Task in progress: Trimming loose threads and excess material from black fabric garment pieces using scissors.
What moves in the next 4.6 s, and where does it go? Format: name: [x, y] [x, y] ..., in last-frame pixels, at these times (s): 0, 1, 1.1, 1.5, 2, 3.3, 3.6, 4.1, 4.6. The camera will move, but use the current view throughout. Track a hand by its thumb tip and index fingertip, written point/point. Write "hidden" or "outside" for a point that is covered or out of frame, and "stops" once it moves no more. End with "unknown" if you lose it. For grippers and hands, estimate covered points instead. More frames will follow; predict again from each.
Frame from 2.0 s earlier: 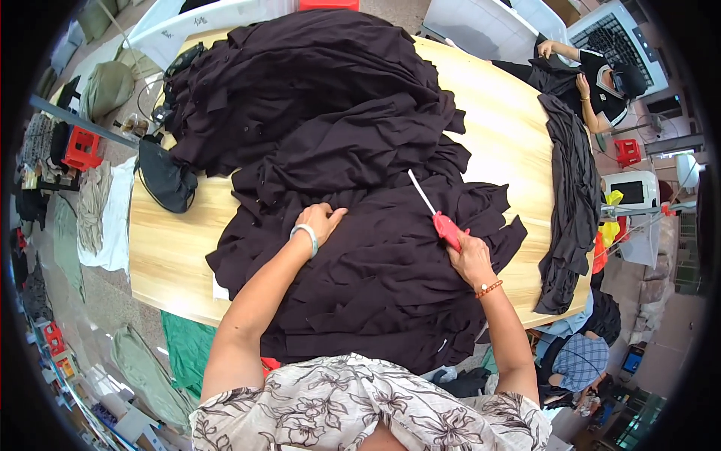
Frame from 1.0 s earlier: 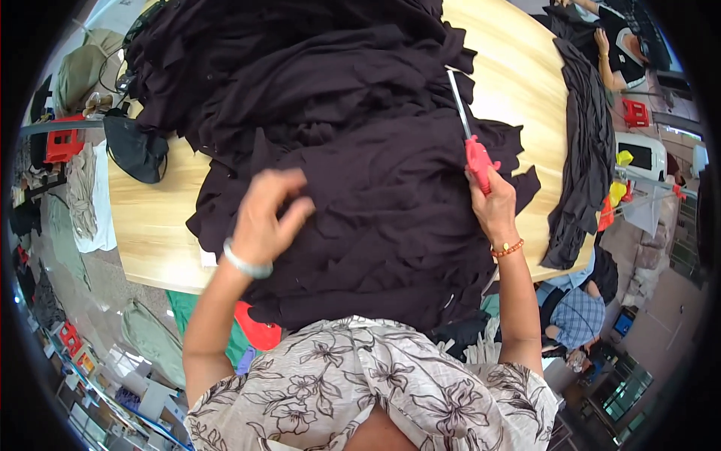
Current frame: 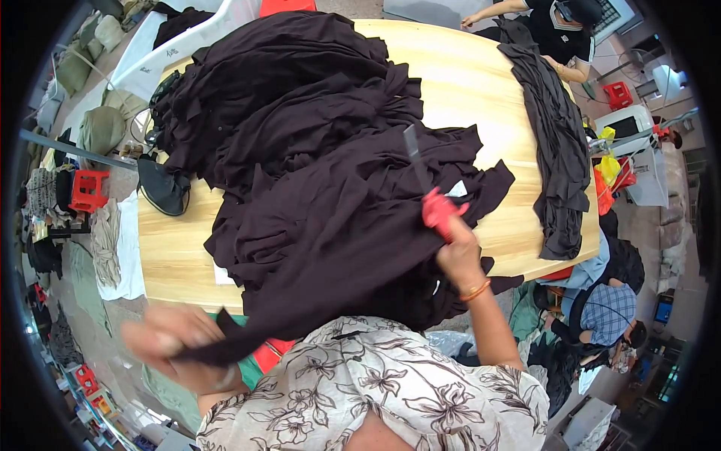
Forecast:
red air blow gun with metal nozzle: [437, 210] [392, 219] [411, 218] [450, 238] [417, 252] [374, 268] [382, 279] [373, 287] [356, 234]
black shirt: [349, 242] [360, 207] [357, 209] [363, 208] [355, 209] [365, 202] stops
left hand: [163, 354]/[160, 334] [308, 252]/[301, 242] [309, 243]/[309, 240] [314, 229]/[315, 232] [291, 220]/[298, 213] [309, 229]/[305, 235] [287, 229]/[293, 226] [289, 239]/[285, 243] [324, 236]/[320, 238]
right hand: [449, 237]/[439, 218] [403, 241]/[406, 229] [419, 236]/[423, 227] [449, 250]/[450, 240] [423, 267]/[427, 252] [380, 286]/[383, 270] [391, 289]/[386, 271] [384, 298]/[384, 280] [345, 258]/[349, 226]

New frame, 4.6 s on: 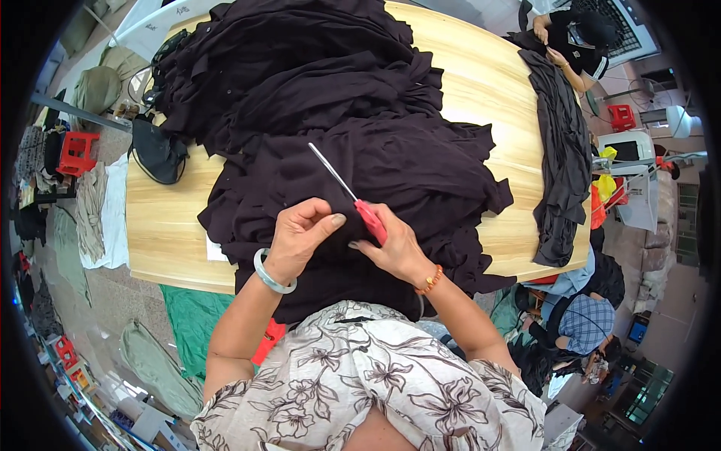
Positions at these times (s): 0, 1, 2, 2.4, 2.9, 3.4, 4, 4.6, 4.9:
red air blow gun with metal nozzle: [370, 219] [426, 180] [390, 223] [406, 210] [438, 267] [432, 266] [411, 265] [495, 91] [467, 88]
black shirt: [377, 186] [382, 185] [393, 173] [391, 174] [394, 178] [400, 174] [397, 175] outside [335, 54]
left hand: [340, 219]/[336, 221] [326, 245]/[324, 240] [357, 244]/[355, 239] [342, 243]/[342, 242] [335, 232]/[333, 230] [334, 233]/[333, 232] [310, 159]/[307, 157] outside [188, 52]/[180, 52]
right hand: [356, 243]/[364, 210] [419, 199]/[419, 175] [386, 239]/[382, 219] [401, 225]/[401, 207] [436, 282]/[442, 265] [434, 280]/[440, 265] [412, 277]/[412, 260] [488, 92]/[486, 82] [474, 100]/[480, 94]

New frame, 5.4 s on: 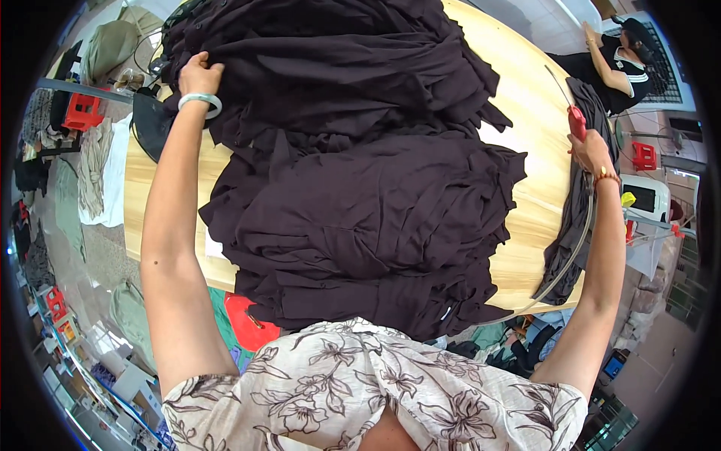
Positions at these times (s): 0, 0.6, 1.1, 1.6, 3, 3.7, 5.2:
red air blow gun with metal nozzle: [577, 122] [439, 188] [496, 274] [442, 180] [419, 209] [543, 330] [479, 271]
black shirt: [366, 209] [372, 214] [374, 225] [366, 212] [399, 193] [431, 236] [396, 231]
left hand: [217, 60]/[200, 53] [279, 176]/[281, 169] [283, 306]/[285, 303] [296, 243]/[291, 208] [241, 97]/[253, 91] [268, 295]/[294, 313] [326, 178]/[327, 177]
right hand: [569, 133]/[579, 143] [436, 210]/[452, 207] [486, 295]/[493, 288] [444, 215]/[449, 194] [412, 240]/[423, 233] [516, 349]/[516, 333] [483, 280]/[490, 266]

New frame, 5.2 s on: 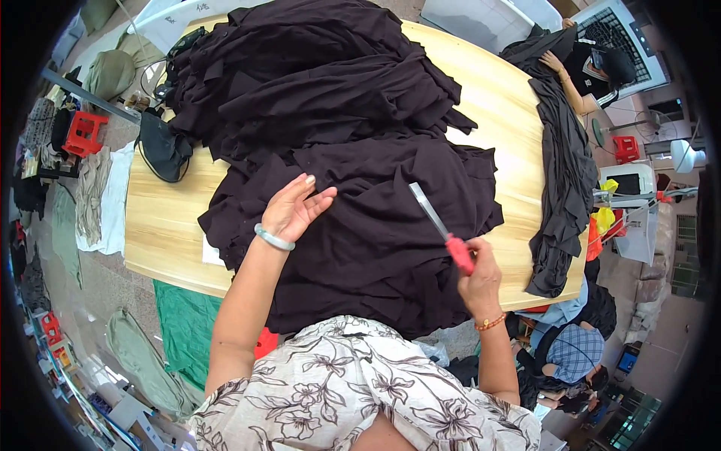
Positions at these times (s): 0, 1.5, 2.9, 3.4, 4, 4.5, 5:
red air blow gun with metal nozzle: [458, 253] [366, 209] [381, 256] [369, 270] [369, 275] [372, 274] [426, 159]
black shirt: [372, 214] [360, 195] [353, 208] [350, 211] [351, 213] [353, 209] [347, 197]
left hand: [309, 178]/[310, 178] [295, 164]/[300, 168] [305, 227]/[303, 219] [292, 249]/[288, 244] [293, 248]/[292, 244] [289, 250]/[288, 245] [124, 245]/[130, 237]
right hand: [465, 262]/[468, 245] [375, 226]/[380, 213] [388, 270]/[390, 253] [383, 277]/[379, 263] [381, 283]/[381, 268] [382, 289]/[384, 272] [408, 242]/[412, 232]

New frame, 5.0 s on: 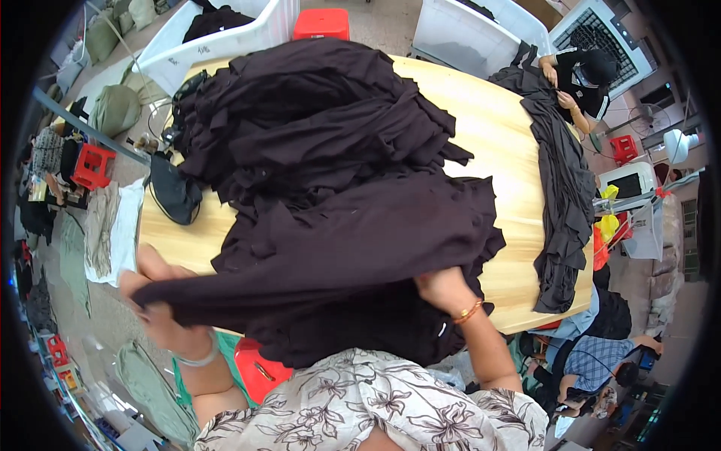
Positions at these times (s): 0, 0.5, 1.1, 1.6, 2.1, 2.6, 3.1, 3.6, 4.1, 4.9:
red air blow gun with metal nozzle: [423, 197] [454, 98] [412, 323] [476, 221] [431, 264] [536, 235] [557, 259] [588, 150] [421, 253] [479, 268]
black shirt: [349, 248] [298, 101] [323, 120] stops
black shirt: hidden [357, 251] [357, 251] [363, 260] [365, 239] [390, 241] [409, 243] [390, 231] [367, 239] [385, 239]
left hand: [151, 290]/[154, 282] [175, 79]/[169, 66] [308, 344]/[307, 336] [263, 226]/[263, 219] [272, 260]/[262, 233] [298, 306]/[297, 303] [340, 298]/[351, 286] [241, 222]/[250, 209] [316, 291]/[302, 272] [332, 263]/[339, 260]
right hand: [412, 276]/[415, 266] [467, 114]/[469, 105] [411, 346]/[421, 325] [463, 240]/[464, 233] [421, 283]/[436, 266] [513, 255]/[516, 255] [535, 274]/[536, 267] [563, 162]/[568, 156] [413, 279]/[425, 259] [486, 282]/[488, 270]

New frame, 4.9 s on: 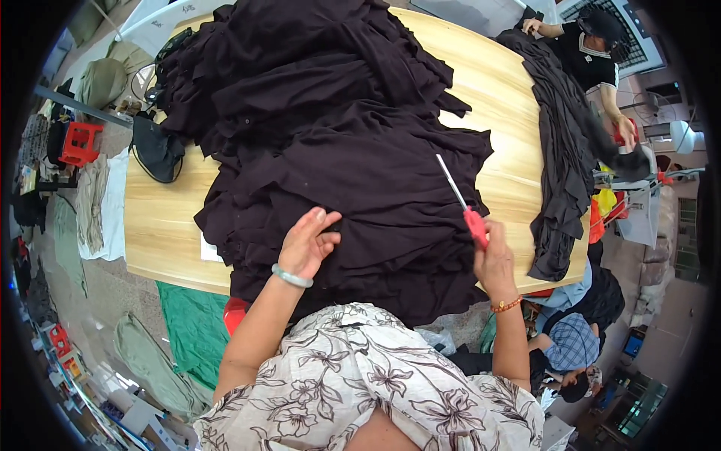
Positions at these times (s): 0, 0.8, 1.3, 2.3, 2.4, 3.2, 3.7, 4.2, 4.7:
red air blow gun with metal nozzle: [475, 225] [395, 241] [368, 225] [415, 256] [415, 257] [415, 262] [405, 267] [405, 274] [405, 279]
left hand: [318, 213]/[326, 210] [314, 193]/[314, 199] [297, 184]/[302, 190] [342, 226]/[337, 226] [342, 226]/[337, 227] [325, 228]/[324, 223] [320, 258]/[318, 246] [324, 255]/[321, 252] [326, 257]/[322, 253]
right hand: [482, 241]/[486, 228] [398, 251]/[402, 239] [377, 240]/[384, 227] [418, 267]/[419, 253] [418, 267]/[420, 253] [419, 277]/[424, 262] [409, 278]/[411, 262] [411, 284]/[411, 268] [412, 288]/[412, 272]

